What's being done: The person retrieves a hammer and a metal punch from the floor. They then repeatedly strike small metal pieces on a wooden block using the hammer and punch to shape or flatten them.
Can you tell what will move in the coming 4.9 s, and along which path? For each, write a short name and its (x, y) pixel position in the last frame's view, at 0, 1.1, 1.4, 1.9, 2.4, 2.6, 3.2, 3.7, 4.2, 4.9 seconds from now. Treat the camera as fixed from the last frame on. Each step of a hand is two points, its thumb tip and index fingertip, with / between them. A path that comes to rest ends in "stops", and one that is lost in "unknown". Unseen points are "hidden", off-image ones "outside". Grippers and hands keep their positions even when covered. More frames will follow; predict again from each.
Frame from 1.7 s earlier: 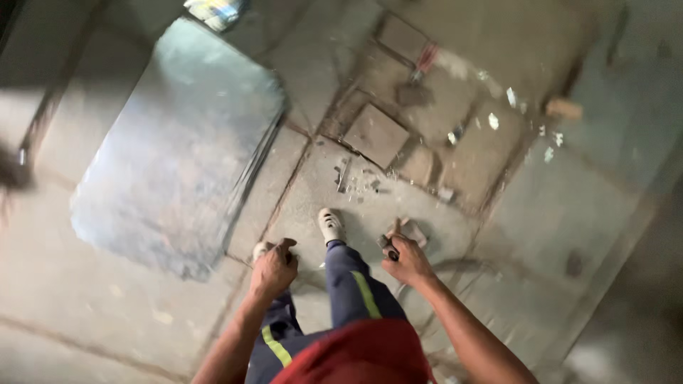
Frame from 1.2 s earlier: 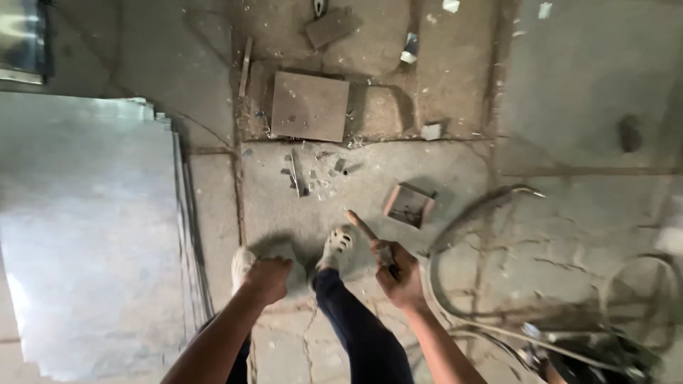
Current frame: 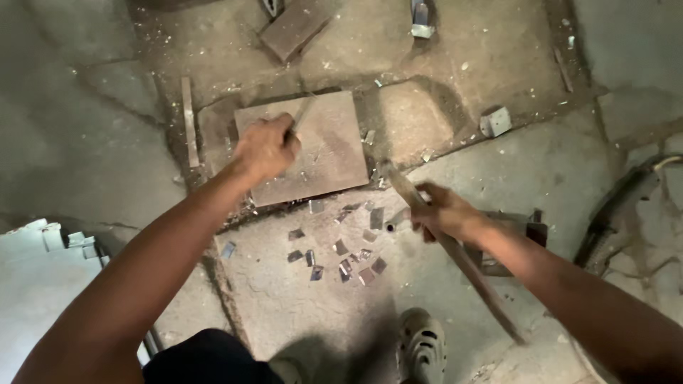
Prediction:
wooden-handled ball-peen hammer: (443, 237) (335, 221) (339, 224) (330, 205) (329, 201) (343, 211) (443, 218) (425, 221) stops
long thin metal punch: (293, 123) (252, 171) (265, 154) hidden hidden hidden (275, 158) (270, 156) (267, 154) (262, 150)
small rectangular metal plate: (377, 219) (377, 219) (377, 219) (377, 219) (377, 219) (377, 219) (377, 219) (377, 219) (375, 225) (286, 160)
left hand: (293, 142)/(288, 139) (269, 178)/(261, 169) (271, 175)/(267, 158) (268, 166)/(268, 174) (273, 166)/(267, 173) (275, 160)/(266, 171) (278, 160)/(271, 158) (274, 169)/(274, 155) (291, 223)/(303, 200) (280, 156)/(286, 151)
right hand: (408, 216)/(410, 211) (330, 229)/(335, 237) (332, 226)/(334, 237) (326, 213)/(332, 213) (326, 209)/(331, 211) (336, 211)/(340, 219) (434, 218)/(441, 217) (397, 235)/(402, 219) (375, 227)/(389, 216) (423, 218)/(444, 208)

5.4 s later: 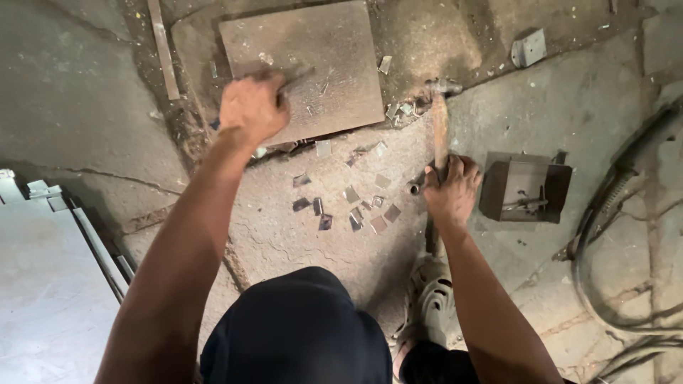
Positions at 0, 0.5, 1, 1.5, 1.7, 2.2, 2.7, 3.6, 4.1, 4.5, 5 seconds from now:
wooden-handled ball-peen hammer: (440, 160) (437, 160) (437, 159) (412, 171) (404, 169) (394, 123) (406, 116) (393, 134) (394, 126) (405, 168) (402, 167)
long thin metal punch: (280, 91) (308, 139) (343, 65) (327, 44) (332, 53) (322, 31) (329, 28) (327, 28) (324, 25) (324, 29) (337, 42)
small rectangular metal plate: (313, 83) (337, 79) (359, 75) (340, 56) (348, 52) stops
left hand: (275, 92)/(279, 82) (296, 149)/(315, 130) (346, 80)/(345, 62) (328, 64)/(322, 31) (336, 64)/(328, 42) (339, 53)/(316, 24) (348, 54)/(319, 28) (346, 48)/(315, 38) (342, 48)/(314, 39) (341, 48)/(306, 35) (357, 43)/(352, 26)
right hand: (428, 170)/(449, 154) (425, 166)/(447, 151) (428, 167)/(446, 157) (407, 170)/(408, 165) (399, 168)/(404, 162) (386, 112)/(383, 118) (396, 118)/(399, 113) (387, 130)/(387, 126) (389, 120)/(392, 115) (403, 156)/(398, 158) (400, 155)/(394, 158)

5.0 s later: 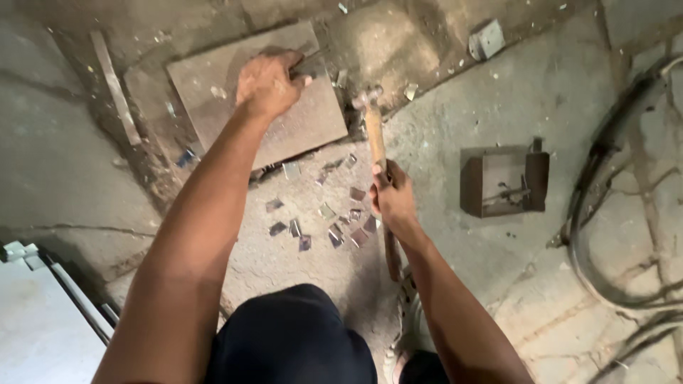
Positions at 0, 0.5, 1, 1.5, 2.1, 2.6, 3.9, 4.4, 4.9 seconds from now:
wooden-handled ball-peen hammer: (381, 176) (379, 170) (381, 166) (378, 167) (368, 162) (368, 164) (378, 164) (374, 156) (376, 175)
long thin metal punch: (292, 66) (309, 85) (312, 98) (302, 88) (296, 83) (302, 87) (311, 105) stops
small rectangular metal plate: (311, 73) (324, 92) (327, 98) stops
left hand: (312, 64)/(305, 49) (322, 101)/(310, 74) (324, 104)/(319, 85) (320, 86)/(310, 64) (315, 92)/(298, 92) (322, 96)/(297, 105) (321, 95)/(311, 105) (323, 109)/(309, 104) (326, 108)/(310, 96)
right hand: (376, 166)/(371, 169) (373, 160)/(371, 163) (374, 158)/(370, 161) (372, 156)/(368, 161) (363, 162)/(363, 154) (365, 158)/(360, 159) (372, 167)/(365, 162) (365, 149)/(361, 159) (377, 163)/(365, 168)

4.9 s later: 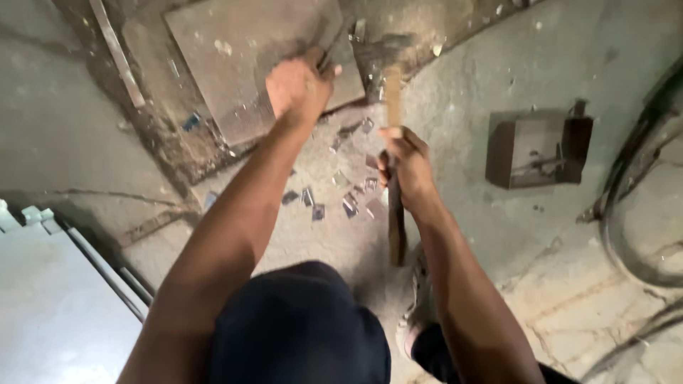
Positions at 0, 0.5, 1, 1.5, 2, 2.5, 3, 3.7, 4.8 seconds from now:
wooden-handled ball-peen hammer: (395, 141) (391, 133) (397, 120) (398, 135) (397, 153) (399, 153) (397, 152) (400, 152) (398, 144)
long thin metal punch: (322, 62) (322, 58) (319, 60) (320, 58) (314, 32) (302, 72) (291, 108) (292, 123) (313, 119)
small rectangular metal plate: (341, 54) (340, 55) (339, 52) (340, 54) (333, 47) (352, 26) (307, 40) (328, 61) (338, 53)
left hand: (341, 65)/(323, 52) (341, 63)/(323, 54) (338, 60)/(321, 53) (338, 58)/(325, 51) (326, 52)/(313, 25) (325, 59)/(355, 25) (311, 38)/(308, 34) (315, 67)/(318, 46) (321, 67)/(323, 47)
right hand: (396, 127)/(383, 132) (391, 121)/(380, 124) (398, 113)/(383, 119) (392, 130)/(382, 131) (398, 140)/(385, 144) (398, 137)/(385, 141) (398, 138)/(386, 142) (402, 136)/(388, 140) (392, 133)/(385, 134)

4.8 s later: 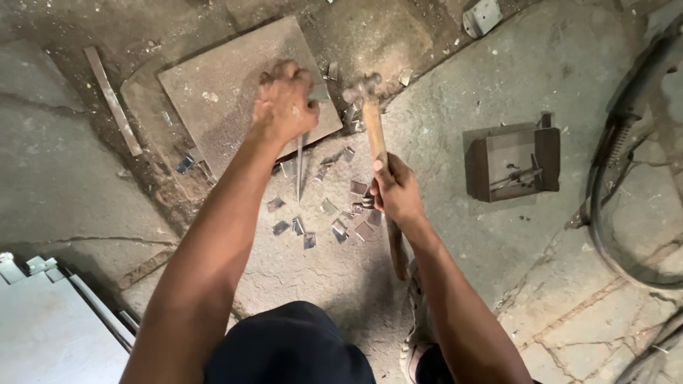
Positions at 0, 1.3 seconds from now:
wooden-handled ball-peen hammer: (382, 171) (379, 146)
left hand: (304, 108)/(304, 89) (318, 98)/(312, 85)
right hand: (375, 161)/(370, 163) (372, 141)/(368, 141)

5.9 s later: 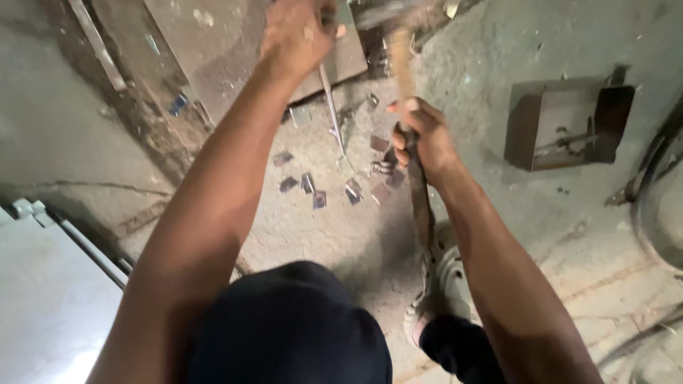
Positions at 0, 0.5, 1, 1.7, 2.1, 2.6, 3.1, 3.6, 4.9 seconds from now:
wooden-handled ball-peen hammer: (410, 123) (404, 101) (408, 101) (413, 120) (418, 120) (419, 115) (393, 87) (423, 121) (426, 122)
long thin metal punch: hidden hidden (329, 101) (329, 96) (334, 94) (334, 94) (334, 94) (329, 75) (297, 61)
small rectangular metal plate: hidden hidden (344, 16) (345, 9) (284, 4) stops
right hand: (411, 97)/(393, 110) (406, 76)/(388, 88) (410, 77)/(390, 90) (412, 98)/(395, 107) (418, 98)/(400, 106) (418, 99)/(402, 107) (384, 90)/(383, 90) (429, 99)/(407, 108) (432, 97)/(409, 108)

